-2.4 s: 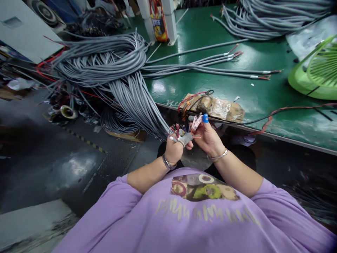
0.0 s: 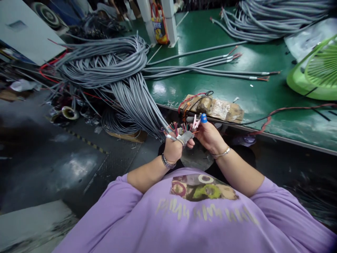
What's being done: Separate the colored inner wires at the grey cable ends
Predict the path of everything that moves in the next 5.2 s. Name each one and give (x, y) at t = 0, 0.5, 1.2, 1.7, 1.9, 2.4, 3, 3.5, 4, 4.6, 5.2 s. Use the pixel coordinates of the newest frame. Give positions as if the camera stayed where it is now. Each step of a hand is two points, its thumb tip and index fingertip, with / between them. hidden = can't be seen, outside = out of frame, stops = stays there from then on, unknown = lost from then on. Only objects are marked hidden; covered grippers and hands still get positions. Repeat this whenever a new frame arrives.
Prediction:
bunch of grey cable ends with colored wires: (175, 134) (178, 134) (180, 135) (184, 139) (184, 138) (168, 137) (167, 134) (167, 134) (173, 136) (187, 143) (195, 148)
left hand: (193, 131)/(191, 139) (196, 133)/(193, 140) (192, 132)/(188, 134) (190, 137)/(187, 139) (190, 138)/(187, 141) (181, 134)/(180, 139) (182, 131)/(181, 138) (182, 131)/(180, 137) (190, 137)/(189, 136) (194, 148)/(195, 141) (198, 149)/(195, 149)

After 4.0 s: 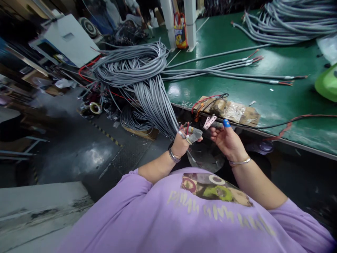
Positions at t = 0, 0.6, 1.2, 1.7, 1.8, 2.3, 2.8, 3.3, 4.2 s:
bunch of grey cable ends with colored wires: (185, 133) (198, 141) (205, 147) (209, 150) (207, 153) (194, 147) (180, 146) (178, 134) (184, 138)
left hand: (201, 135)/(200, 135) (204, 148)/(206, 141) (207, 149)/(204, 149) (213, 152)/(207, 152) (212, 153)/(208, 152) (209, 149)/(206, 148) (194, 151)/(187, 153) (191, 138)/(187, 141) (200, 140)/(195, 143)
right hand: (223, 119)/(216, 127) (202, 149)/(203, 143) (211, 151)/(211, 152) (221, 151)/(219, 149) (222, 151)/(220, 148) (210, 146)/(212, 144) (191, 145)/(195, 144) (192, 142)/(194, 141) (200, 140)/(202, 141)

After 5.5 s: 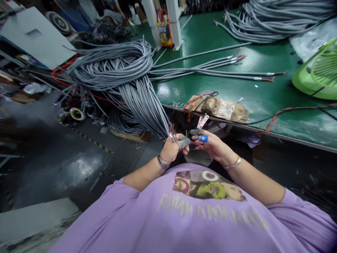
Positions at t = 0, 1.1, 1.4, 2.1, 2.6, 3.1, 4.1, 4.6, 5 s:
bunch of grey cable ends with colored wires: (176, 138) (177, 140) (177, 139) (180, 133) (185, 132) (178, 135) (177, 135) (181, 132) (181, 133)
left hand: (192, 139)/(187, 145) (193, 142)/(188, 147) (191, 139)/(187, 145) (198, 136)/(190, 141) (202, 137)/(194, 140) (196, 137)/(190, 143) (194, 136)/(189, 141) (199, 131)/(194, 138) (199, 133)/(193, 140)
right hand: (198, 137)/(196, 135) (190, 136)/(193, 138) (194, 134)/(197, 137) (206, 115)/(198, 124) (210, 111)/(199, 122) (203, 116)/(198, 123) (211, 110)/(197, 122) (209, 111)/(200, 122) (209, 110)/(200, 121)

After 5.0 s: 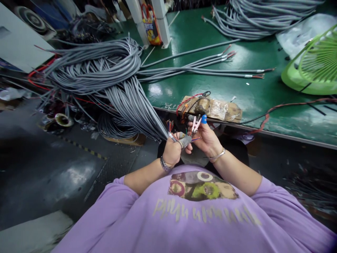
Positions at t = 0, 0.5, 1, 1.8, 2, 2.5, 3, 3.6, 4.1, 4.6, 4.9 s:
bunch of grey cable ends with colored wires: (175, 137) (175, 144) (175, 143) (178, 137) (178, 137) (174, 140) (175, 137) (175, 144) (173, 141) (173, 144) (170, 142)
left hand: (194, 136)/(188, 144) (189, 142)/(186, 147) (191, 143)/(187, 150) (197, 139)/(190, 145) (198, 139)/(190, 145) (192, 138)/(188, 144) (193, 136)/(188, 142) (190, 143)/(187, 148) (190, 140)/(186, 147) (189, 145)/(188, 150) (185, 139)/(184, 145)
right hand: (202, 112)/(194, 123) (198, 134)/(191, 138) (189, 140)/(190, 141) (200, 115)/(193, 124) (202, 114)/(193, 124) (200, 116)/(195, 124) (203, 113)/(193, 124) (195, 135)/(194, 139) (193, 140)/(191, 140) (185, 139)/(189, 141) (185, 137)/(189, 139)

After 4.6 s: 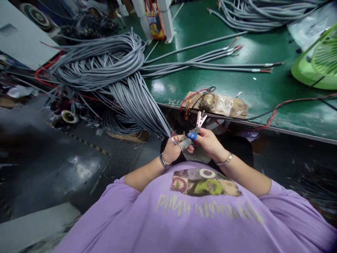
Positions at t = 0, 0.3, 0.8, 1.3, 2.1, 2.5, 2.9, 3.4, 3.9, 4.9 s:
bunch of grey cable ends with colored wires: (177, 140) (173, 138) (173, 138) (173, 138) (172, 137) (175, 134) (180, 129) (180, 130) (176, 135) (175, 136)
left hand: (193, 141)/(191, 147) (188, 135)/(187, 141) (187, 135)/(186, 140) (187, 135)/(186, 141) (185, 134)/(184, 140) (193, 134)/(190, 140) (199, 132)/(195, 137) (199, 134)/(194, 140) (195, 133)/(192, 139) (192, 133)/(190, 139)
right hand: (188, 135)/(192, 138) (189, 133)/(192, 135) (189, 134)/(191, 134) (188, 133)/(192, 136) (191, 133)/(191, 134) (209, 114)/(199, 123) (209, 107)/(196, 120) (212, 107)/(197, 119) (206, 112)/(198, 121) (206, 110)/(197, 119)

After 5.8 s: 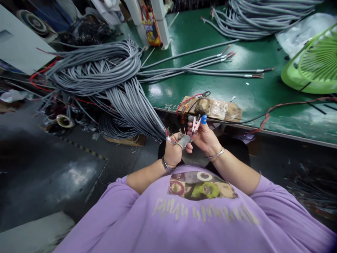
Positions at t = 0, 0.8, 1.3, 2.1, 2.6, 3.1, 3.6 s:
left hand: (190, 135)/(189, 142) (192, 135)/(190, 141) (187, 141)/(187, 147) (187, 142)/(185, 147) (194, 147)/(188, 151) (189, 139)/(187, 144) (184, 138)/(183, 143)
right hand: (202, 113)/(194, 122) (202, 112)/(193, 123) (202, 126)/(190, 135) (191, 132)/(193, 133) (186, 140)/(189, 142) (190, 137)/(191, 138) (186, 138)/(190, 140)

